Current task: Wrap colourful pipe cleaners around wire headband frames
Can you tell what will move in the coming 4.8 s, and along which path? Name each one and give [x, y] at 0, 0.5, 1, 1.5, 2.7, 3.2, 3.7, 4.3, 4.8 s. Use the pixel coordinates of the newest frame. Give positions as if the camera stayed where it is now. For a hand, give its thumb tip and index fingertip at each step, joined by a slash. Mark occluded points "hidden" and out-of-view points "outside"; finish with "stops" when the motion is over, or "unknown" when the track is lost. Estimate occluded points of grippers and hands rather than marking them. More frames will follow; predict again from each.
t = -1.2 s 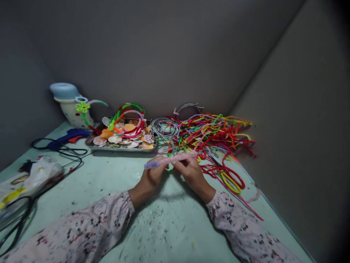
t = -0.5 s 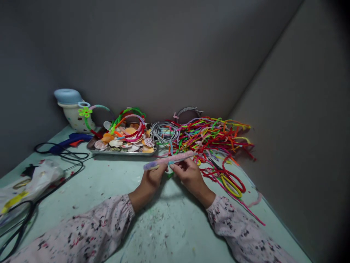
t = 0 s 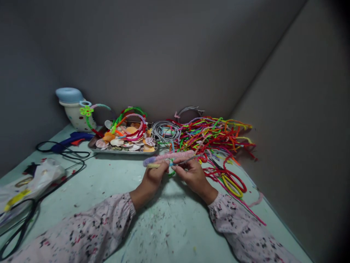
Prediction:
pastel pipe-cleaner-wrapped headband: [168, 157] [168, 161] [168, 164] [168, 164] [170, 160] [170, 160] [165, 153] [164, 149] [167, 155]
light blue pipe cleaner: [172, 161] [176, 152] [176, 156] [176, 157] [173, 166] [175, 165] [178, 168] [179, 171] [178, 171]
right hand: [173, 167]/[173, 163] [174, 165]/[175, 164] [175, 163]/[174, 163] [176, 163]/[174, 163] [178, 160]/[182, 170] [179, 161]/[181, 171] [180, 162]/[175, 164] [178, 166]/[174, 163] [178, 166]/[176, 165]

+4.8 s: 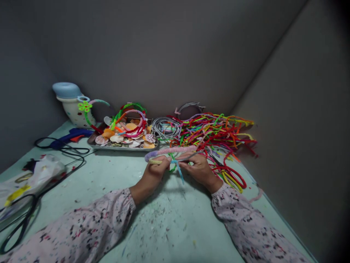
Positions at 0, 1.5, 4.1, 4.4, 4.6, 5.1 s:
pastel pipe-cleaner-wrapped headband: [167, 151] [173, 166] [170, 155] [170, 158] [170, 159] [170, 153]
light blue pipe cleaner: [178, 167] [177, 154] [172, 160] [171, 162] [172, 162] [172, 159]

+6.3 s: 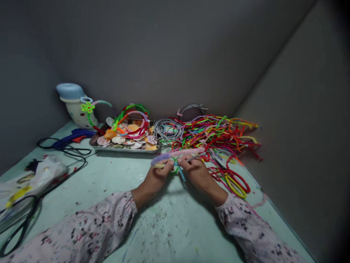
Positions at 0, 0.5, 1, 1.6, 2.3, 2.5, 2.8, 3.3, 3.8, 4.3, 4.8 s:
pastel pipe-cleaner-wrapped headband: [174, 154] [176, 158] [168, 146] [166, 142] [172, 152] [173, 153] [173, 156] [174, 160] [177, 171] [176, 167] [181, 176]
light blue pipe cleaner: [180, 170] [181, 171] [179, 168] [179, 170] [178, 167] [177, 166] [176, 164] [175, 164] [177, 158] stops
right hand: [180, 159]/[182, 168] [179, 160]/[186, 172] [180, 164]/[177, 165] [178, 165]/[175, 164] [180, 166]/[177, 165] [179, 166]/[176, 165] [177, 165]/[176, 165] [175, 164]/[175, 165] [179, 165]/[181, 167] stops

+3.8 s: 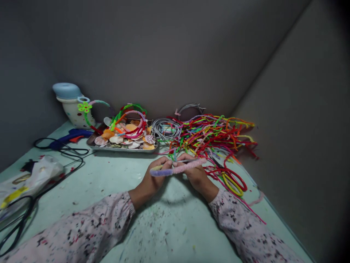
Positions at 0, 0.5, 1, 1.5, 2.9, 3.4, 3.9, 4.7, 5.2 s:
pastel pipe-cleaner-wrapped headband: [174, 170] [173, 166] [179, 175] [178, 176] [186, 212] stops
light blue pipe cleaner: [174, 157] [173, 157] [173, 159] [172, 156] [171, 166] [168, 164] [167, 175] [170, 170] [173, 166]
left hand: [173, 162]/[169, 171] [172, 163]/[170, 171] [173, 163]/[170, 172] [173, 162]/[172, 167] [175, 166]/[169, 172] [175, 166]/[170, 172] [175, 167]/[170, 174] [175, 170]/[174, 165] [175, 169]/[174, 163]
right hand: [177, 165]/[178, 166] [176, 163]/[176, 165] [176, 161]/[178, 166] [180, 156]/[181, 157] [180, 163]/[179, 164] [180, 163]/[178, 165] [179, 164]/[178, 166] [183, 162]/[181, 165] [183, 162]/[181, 165]

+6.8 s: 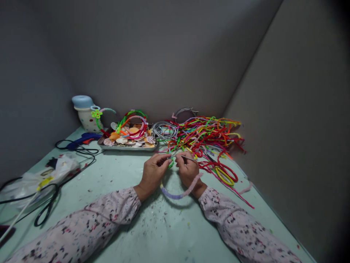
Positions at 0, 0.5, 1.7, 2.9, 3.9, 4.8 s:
left hand: [171, 160]/[172, 155] [170, 159]/[173, 157] [168, 159]/[170, 158] [169, 159]/[170, 164] [170, 164]/[170, 163] [170, 159]/[170, 159]
right hand: [178, 155]/[177, 158] [178, 155]/[176, 159] [177, 156]/[176, 158] [177, 156]/[175, 160] [176, 157]/[175, 160] [174, 157]/[172, 164]

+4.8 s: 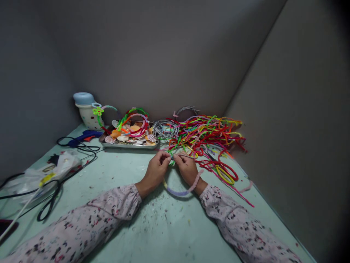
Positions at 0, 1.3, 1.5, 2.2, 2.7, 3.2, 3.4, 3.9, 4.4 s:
pastel pipe-cleaner-wrapped headband: [184, 194] [183, 186] [180, 181] [162, 160] [170, 174] [179, 187] [180, 187] [183, 193] [187, 194]
left hand: [171, 158]/[171, 158] [168, 157]/[168, 162] [169, 157]/[168, 163] [175, 161]/[173, 166] [176, 162]/[173, 166] [174, 160]/[172, 166] [173, 160]/[171, 166] [172, 160]/[172, 165] [174, 160]/[172, 162]
right hand: [175, 155]/[173, 163] [177, 155]/[173, 155] [174, 157]/[171, 155] [175, 159]/[175, 161] [175, 159]/[177, 162] [174, 157]/[175, 161] [174, 157]/[175, 158] [175, 157]/[176, 159] [180, 153]/[179, 156]

